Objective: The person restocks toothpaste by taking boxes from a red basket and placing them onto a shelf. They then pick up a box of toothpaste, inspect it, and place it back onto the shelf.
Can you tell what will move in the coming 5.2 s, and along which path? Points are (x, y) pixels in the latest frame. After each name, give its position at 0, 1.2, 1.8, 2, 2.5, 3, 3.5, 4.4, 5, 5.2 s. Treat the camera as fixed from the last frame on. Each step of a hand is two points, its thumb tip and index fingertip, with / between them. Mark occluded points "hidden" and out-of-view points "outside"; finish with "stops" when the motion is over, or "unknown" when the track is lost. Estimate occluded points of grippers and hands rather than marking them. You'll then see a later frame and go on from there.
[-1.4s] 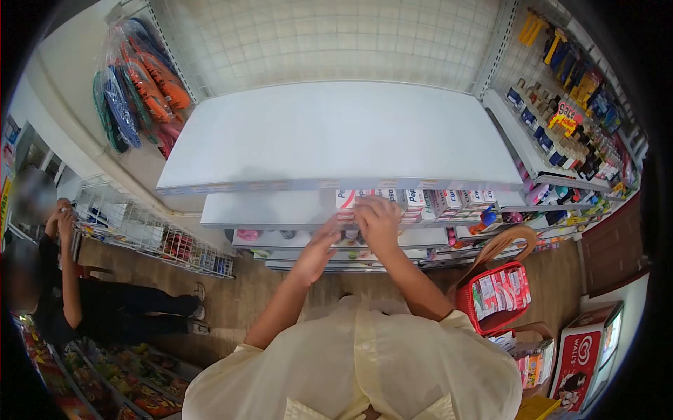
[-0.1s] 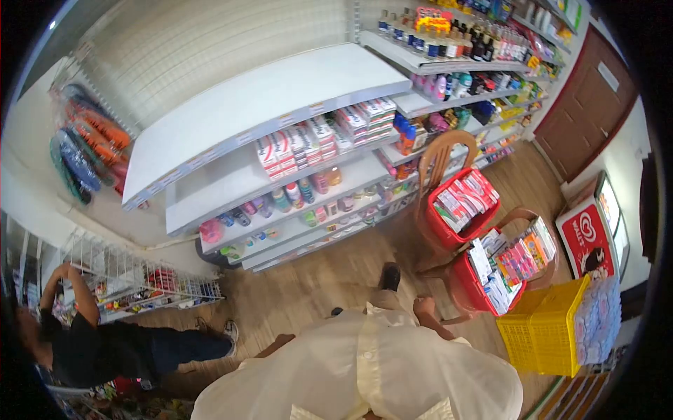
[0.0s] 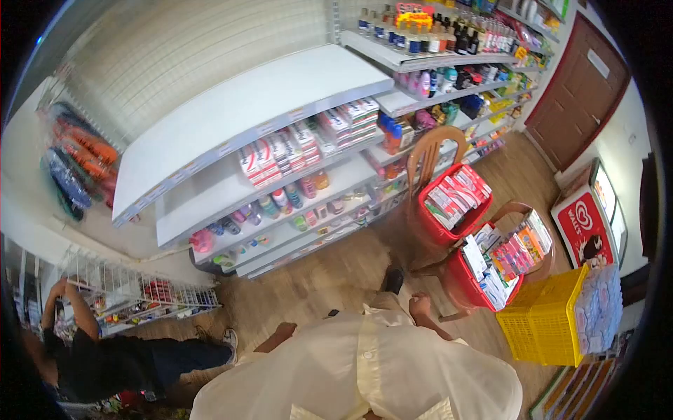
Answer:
red and white Pepsodent toothpaste box: hidden (474, 183) (474, 183) (474, 183) (473, 186) (471, 191) (472, 186) (390, 206) (283, 254) (278, 257)
left hand: (299, 329)/(298, 322) (424, 215)/(419, 214) (450, 180)/(450, 181) (458, 174)/(461, 171) (466, 178)/(464, 176) (458, 178)/(453, 176) (453, 176)/(442, 176) (377, 195)/(364, 187) (275, 256)/(269, 244) (272, 262)/(265, 247)
right hand: (413, 297)/(414, 292) (478, 225)/(477, 226) (483, 206)/(487, 205) (485, 200)/(490, 199) (483, 196)/(485, 199) (486, 199)/(488, 204) (491, 190)/(489, 185) (411, 231)/(394, 195) (297, 275)/(288, 241) (291, 277)/(284, 244)

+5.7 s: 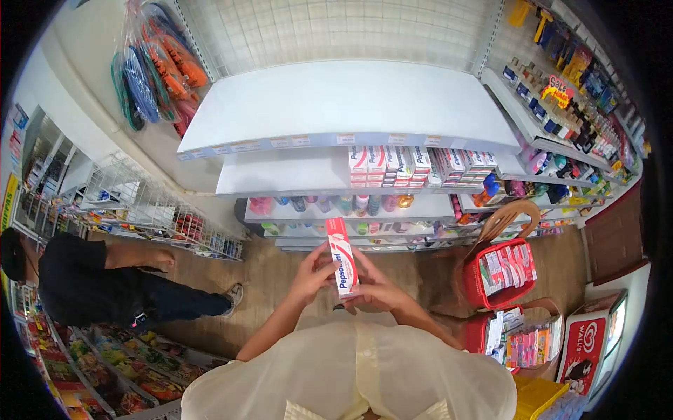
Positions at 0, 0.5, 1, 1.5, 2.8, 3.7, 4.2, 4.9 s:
red and white Pepsodent toothpaste box: (343, 257) (344, 203) (370, 184) (384, 179) (380, 161) (380, 157) stops
left hand: (337, 262)/(328, 243) (338, 213)/(324, 194) (364, 187)/(350, 167) (376, 178)/(367, 162) (373, 176)/(368, 165) (376, 180)/(367, 167) stops
right hand: (352, 288)/(352, 246) (361, 236)/(354, 192) (383, 216)/(380, 171) (388, 215)/(393, 167) (384, 177)/(387, 150) (383, 166)/(385, 151) (382, 164)/(382, 154) (380, 161)/(383, 154)

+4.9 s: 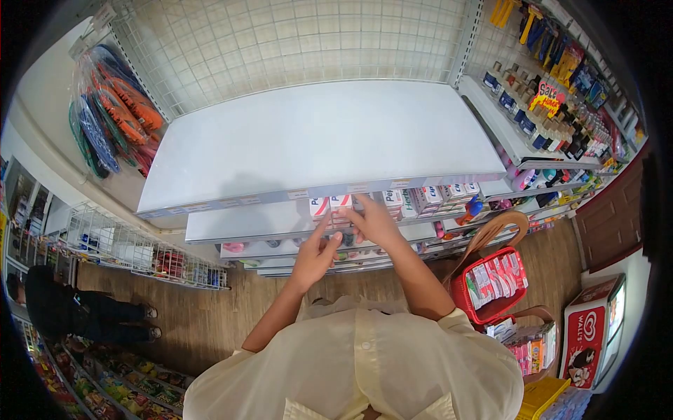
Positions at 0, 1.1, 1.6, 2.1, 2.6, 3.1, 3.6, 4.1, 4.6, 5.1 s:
left hand: (340, 234)/(329, 211) (345, 236)/(328, 211) (346, 238)/(328, 213) (343, 252)/(327, 225) (312, 289)/(297, 263) (314, 348)/(308, 327) (365, 365)/(366, 346) (425, 342)/(423, 333) (492, 327)/(491, 319) (496, 324)/(493, 321)
right hand: (342, 209)/(347, 197) (343, 208)/(348, 196) (349, 212)/(354, 192) (360, 216)/(360, 194) (359, 218)/(358, 195) (358, 311)/(350, 307) (375, 345)/(360, 335) (440, 334)/(423, 328) (510, 320)/(497, 314) (513, 321)/(504, 316)

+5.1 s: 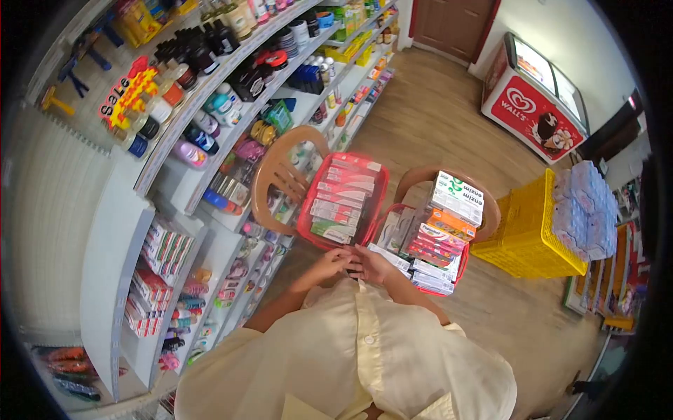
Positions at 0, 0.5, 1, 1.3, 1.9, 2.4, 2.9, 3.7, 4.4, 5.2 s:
red and white Pepsodent toothpaste box: (356, 163) (356, 163) (356, 163) (356, 164) (352, 173) (341, 197) (330, 223) (296, 270) (239, 325) (208, 385)
left hand: (349, 257)/(349, 252) (352, 223)/(352, 224) (336, 160)/(333, 160) (344, 155)/(337, 153) (338, 162)/(335, 163) (321, 197)/(318, 196) (306, 218)/(304, 205) (269, 245)/(272, 237) (220, 316)/(211, 302) (194, 380)/(185, 368)
right hand: (358, 243)/(345, 246) (361, 217)/(353, 221) (376, 170)/(379, 173) (373, 162)/(378, 165) (370, 172)/(373, 172) (364, 193)/(365, 191) (362, 229)/(362, 230) (323, 303)/(308, 269) (266, 354)/(245, 320) (229, 407)/(208, 382)

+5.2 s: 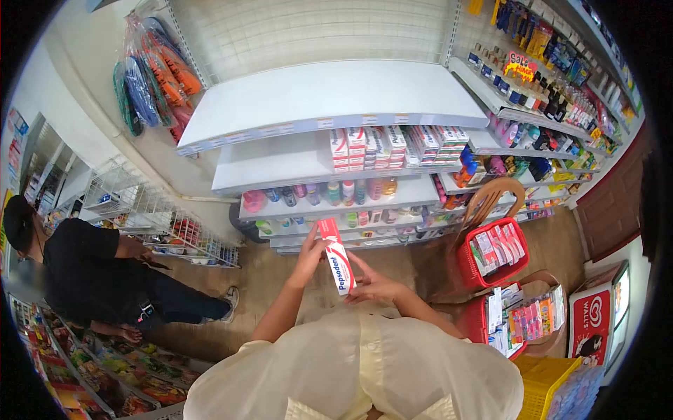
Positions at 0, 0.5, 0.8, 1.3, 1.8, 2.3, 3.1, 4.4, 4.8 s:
red and white Pepsodent toothpaste box: (336, 256) (317, 268) (309, 266) (301, 231) (310, 175) (331, 155) (340, 154) (339, 146) (339, 145)
left hand: (327, 238)/(317, 220) (311, 253)/(300, 234) (302, 252)/(290, 235) (293, 225)/(282, 206) (302, 175)/(293, 156) (320, 151)/(319, 147) (329, 146)/(330, 154) stops
right hand: (352, 293)/(349, 253) (330, 302)/(327, 264) (324, 296)/(321, 260) (318, 262)/(313, 225) (324, 205)/(321, 174) (340, 170)/(340, 143) (349, 177)/(352, 158) (348, 154)/(348, 141) (349, 148)/(349, 141)

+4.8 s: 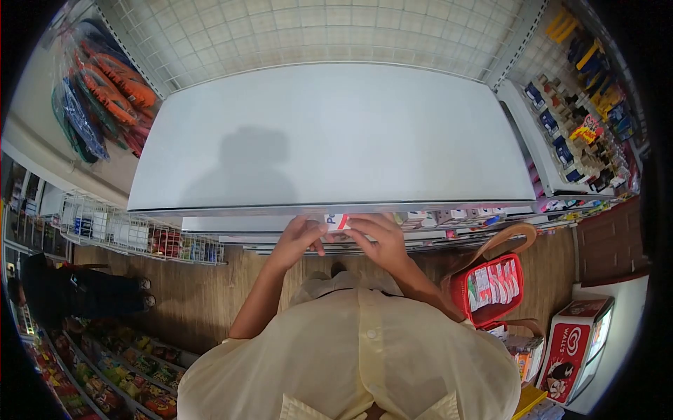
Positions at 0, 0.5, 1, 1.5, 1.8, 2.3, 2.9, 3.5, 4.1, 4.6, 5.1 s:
left hand: (325, 223)/(326, 223) (324, 221)/(329, 223) (324, 217)/(328, 229) (327, 216)/(326, 230) (326, 211)/(327, 227) (326, 213)/(328, 230) (326, 219)/(327, 215) (339, 223)/(326, 222) (340, 222)/(326, 219) (326, 269)/(323, 244) (334, 348)/(335, 328)
right hand: (350, 231)/(351, 221) (351, 224)/(351, 219) (353, 221)/(351, 218) (357, 225)/(369, 213) (359, 224)/(370, 213) (361, 223)/(369, 212) (361, 224)/(369, 211) (361, 223)/(371, 211) (363, 223)/(370, 208) (369, 252)/(370, 235) (341, 339)/(341, 322)

